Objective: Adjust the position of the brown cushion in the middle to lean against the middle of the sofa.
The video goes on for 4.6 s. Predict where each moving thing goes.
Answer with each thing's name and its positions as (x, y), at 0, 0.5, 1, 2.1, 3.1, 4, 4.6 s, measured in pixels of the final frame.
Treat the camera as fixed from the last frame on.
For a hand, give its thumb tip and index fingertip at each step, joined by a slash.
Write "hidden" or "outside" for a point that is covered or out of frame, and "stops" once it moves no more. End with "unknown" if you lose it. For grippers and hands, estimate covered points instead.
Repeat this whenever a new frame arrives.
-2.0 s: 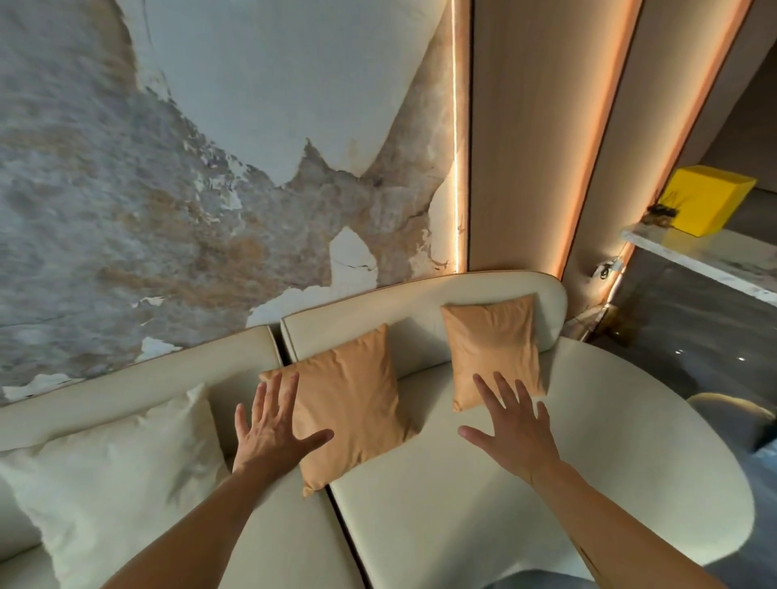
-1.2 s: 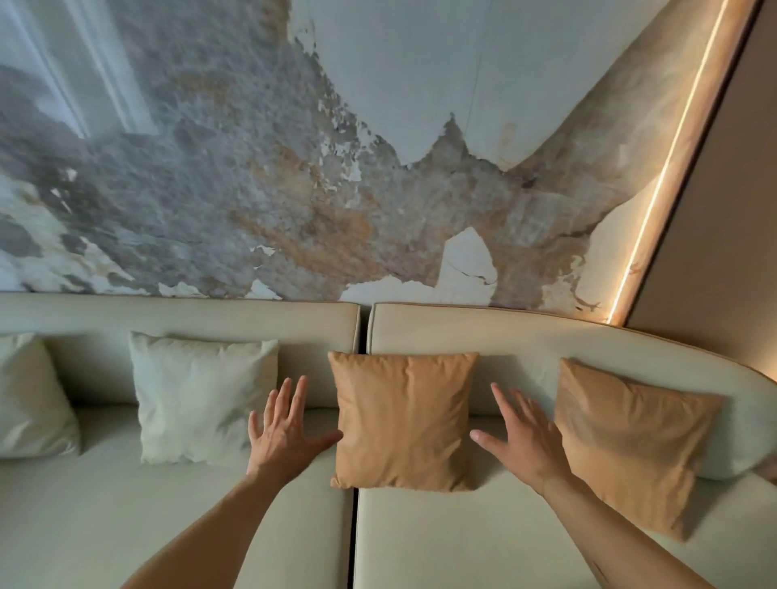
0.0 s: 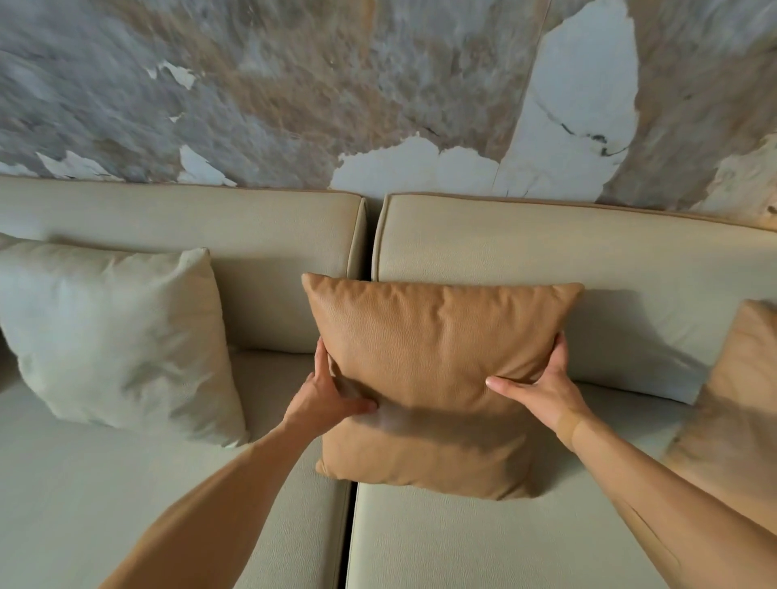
brown leather cushion: (435, 384) (464, 376) (470, 374) (468, 364) (474, 380) (482, 371) (486, 381)
left hand: (379, 408)/(324, 335) (408, 404)/(359, 324) (401, 413)/(359, 332) (347, 452)/(354, 445) (350, 281)/(354, 278) (376, 291)/(365, 253) (389, 390)/(334, 299)
right hand: (487, 382)/(555, 329) (528, 376)/(593, 328) (535, 391)/(599, 334) (553, 475)/(559, 480) (630, 312)/(640, 311) (612, 321)/(631, 279) (581, 406)/(603, 333)

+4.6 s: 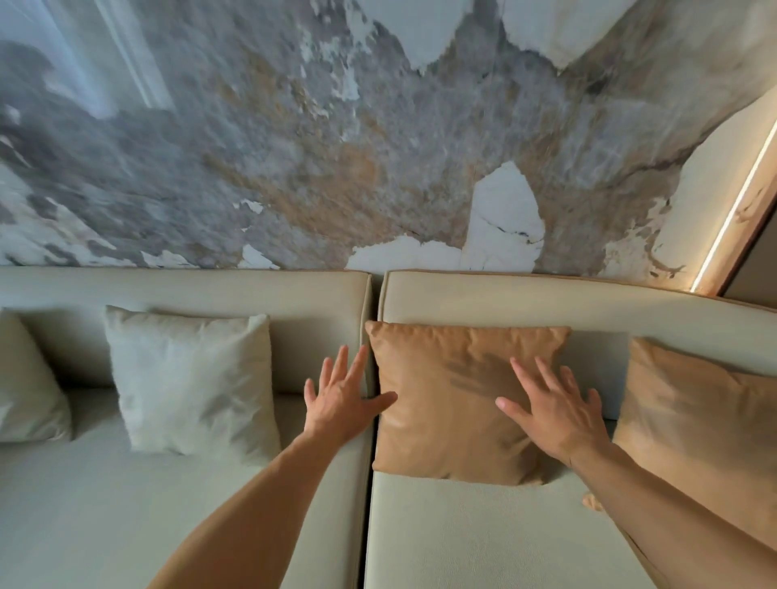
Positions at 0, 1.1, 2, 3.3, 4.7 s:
brown leather cushion: (461, 401) (461, 401) (461, 401) (445, 392) (442, 387)
left hand: (394, 391)/(361, 342) (478, 509)/(416, 370) (455, 468)/(396, 390) (408, 413)/(371, 379) (459, 404)/(414, 317)
right hand: (499, 394)/(514, 356) (756, 511)/(765, 416) (646, 501)/(668, 430) (476, 414)/(513, 391) (607, 412)/(621, 326)

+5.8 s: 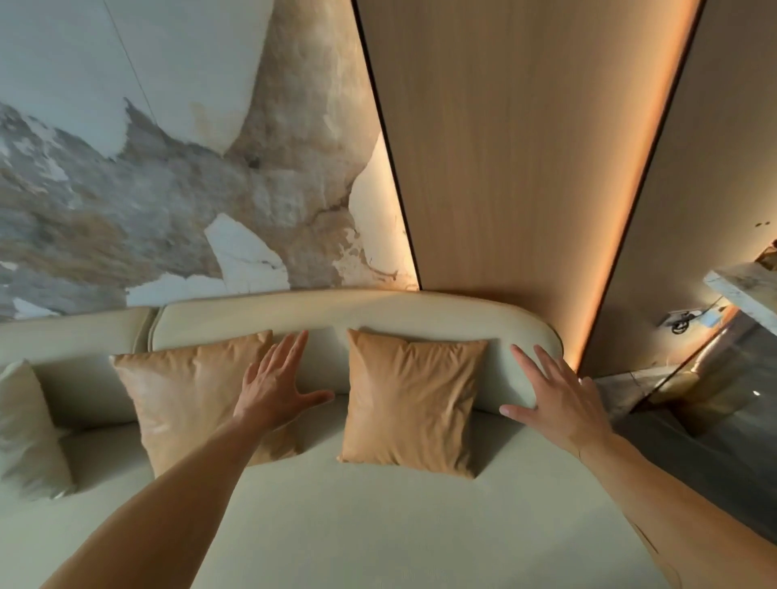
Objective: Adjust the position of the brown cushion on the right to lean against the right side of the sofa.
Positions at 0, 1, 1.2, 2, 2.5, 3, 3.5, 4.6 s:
brown leather cushion: (410, 401) (416, 396) (415, 392) (419, 382) (421, 381) (422, 378) stops
left hand: (334, 390)/(301, 325) (378, 396)/(352, 357) (378, 394)/(354, 352) (375, 346)/(353, 330) (352, 328)/(351, 326) (353, 336)/(349, 329) (361, 444)/(357, 434) (377, 347)/(372, 334)
right hand: (498, 404)/(515, 341) (442, 398)/(476, 379) (443, 395)/(468, 379) (475, 348)/(494, 349) (499, 340)/(502, 340) (501, 352)/(504, 352) (468, 453)/(476, 451) (465, 374)/(477, 365)

